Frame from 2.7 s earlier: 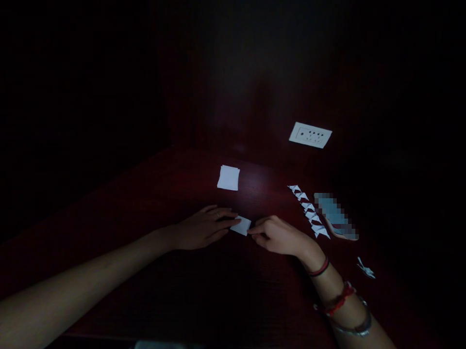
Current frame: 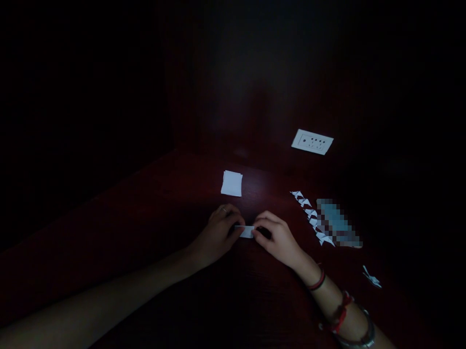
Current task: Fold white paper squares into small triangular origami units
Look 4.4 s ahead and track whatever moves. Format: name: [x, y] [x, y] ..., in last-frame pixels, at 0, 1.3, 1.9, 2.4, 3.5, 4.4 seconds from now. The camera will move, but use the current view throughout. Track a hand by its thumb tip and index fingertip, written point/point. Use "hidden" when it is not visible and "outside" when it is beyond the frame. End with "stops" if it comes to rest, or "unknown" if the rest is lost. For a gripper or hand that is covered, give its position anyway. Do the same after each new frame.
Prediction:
folded white paper square: [246, 232] [247, 235] [247, 239] [243, 234] [256, 226] [249, 237]
left hand: [243, 227]/[245, 228] [242, 232]/[247, 233] [244, 235]/[249, 238] [237, 231]/[241, 234] [227, 218]/[233, 223] [241, 232]/[246, 234]
right hand: [256, 231]/[251, 232] [256, 234]/[250, 235] [254, 238]/[251, 241] [266, 231]/[263, 236] [269, 228]/[267, 232] [259, 237]/[256, 241]

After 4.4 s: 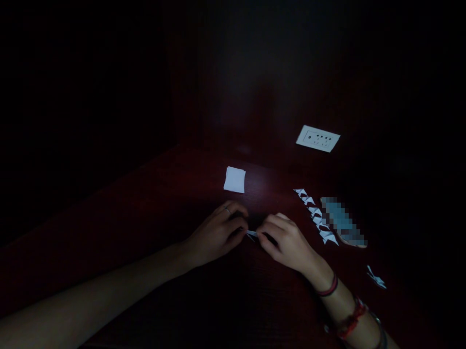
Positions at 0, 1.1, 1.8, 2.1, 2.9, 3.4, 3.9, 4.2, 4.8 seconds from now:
folded white paper square: [252, 235] [254, 234] [255, 234] [258, 237] [254, 228] [252, 227] [251, 228] [249, 227] [252, 223]
left hand: [244, 229]/[249, 232] [246, 231]/[250, 233] [243, 232]/[248, 234] [246, 234]/[251, 238] [243, 229]/[247, 229] [244, 225]/[248, 226] [242, 221]/[244, 224] stops
right hand: [262, 235]/[259, 238] [256, 235]/[253, 237] [259, 234]/[257, 234] [255, 237]/[255, 240] [262, 226]/[261, 230] [261, 227]/[256, 228] [266, 229]/[264, 235] [266, 227]/[261, 225] [263, 223]/[263, 229]

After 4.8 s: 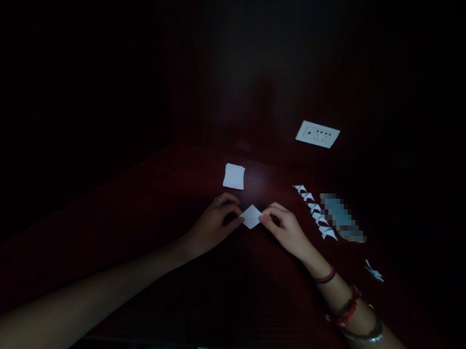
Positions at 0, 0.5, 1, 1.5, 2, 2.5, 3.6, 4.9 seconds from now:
folded white paper square: [251, 217] [251, 223] [250, 224] [246, 228] [248, 231] stops
left hand: [242, 218]/[243, 219] [242, 222]/[242, 224] [243, 223]/[239, 228] [241, 228]/[245, 225] [232, 237]/[247, 234] [228, 237]/[246, 236] [232, 236]/[248, 233] [233, 239]/[253, 237]
right hand: [263, 217]/[262, 224] [258, 225]/[257, 223] [257, 224]/[259, 227] [255, 231]/[246, 229] [260, 235]/[246, 233] [261, 236]/[249, 234] [263, 234]/[251, 233] [259, 233]/[258, 236]

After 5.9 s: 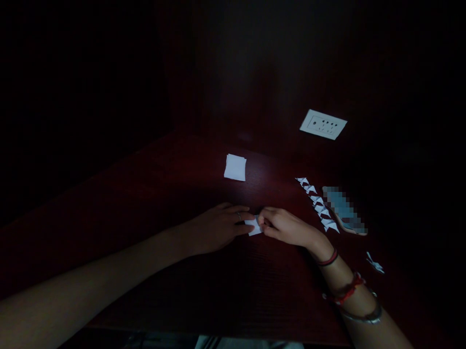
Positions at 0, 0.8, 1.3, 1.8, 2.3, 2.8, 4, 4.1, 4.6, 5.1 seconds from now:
folded white paper square: [254, 225] [256, 225] [258, 222] [261, 217] [261, 217] [261, 217] [259, 223] [258, 223] [257, 217] [256, 216]
left hand: [237, 233]/[256, 231] [234, 232]/[258, 233] [239, 234]/[261, 228] [300, 251]/[311, 248] [374, 270]/[371, 267] [276, 212]/[282, 213] [238, 222]/[257, 223] [238, 221]/[258, 221] [236, 226]/[256, 224] [236, 222]/[255, 224]
right hand: [264, 227]/[263, 229] [267, 226]/[267, 228] [272, 222]/[273, 225] [334, 232]/[331, 234] [399, 261]/[390, 262] [312, 223]/[309, 226] [268, 227]/[257, 228] [267, 227]/[256, 227] [266, 228]/[254, 225] [264, 229]/[251, 224]

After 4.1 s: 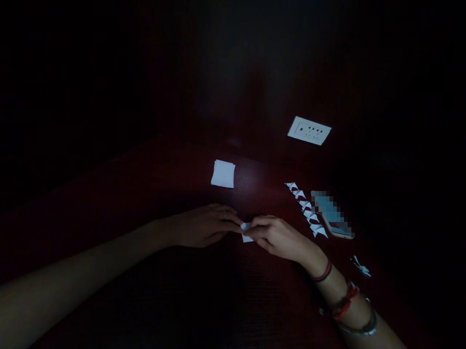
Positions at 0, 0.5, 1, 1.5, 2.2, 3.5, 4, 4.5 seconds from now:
left hand: [225, 232]/[246, 231] [222, 238]/[244, 235] [223, 234]/[243, 235] [222, 232]/[242, 234] [226, 240]/[247, 239] [238, 253]/[252, 238] [237, 244]/[254, 236] [237, 244]/[254, 238]
right hand: [256, 238]/[244, 238] [255, 239]/[242, 236] [253, 239]/[238, 235] [264, 246]/[251, 250] [264, 243]/[247, 241] [257, 235]/[254, 233] [258, 230]/[257, 230] [263, 222]/[264, 221]

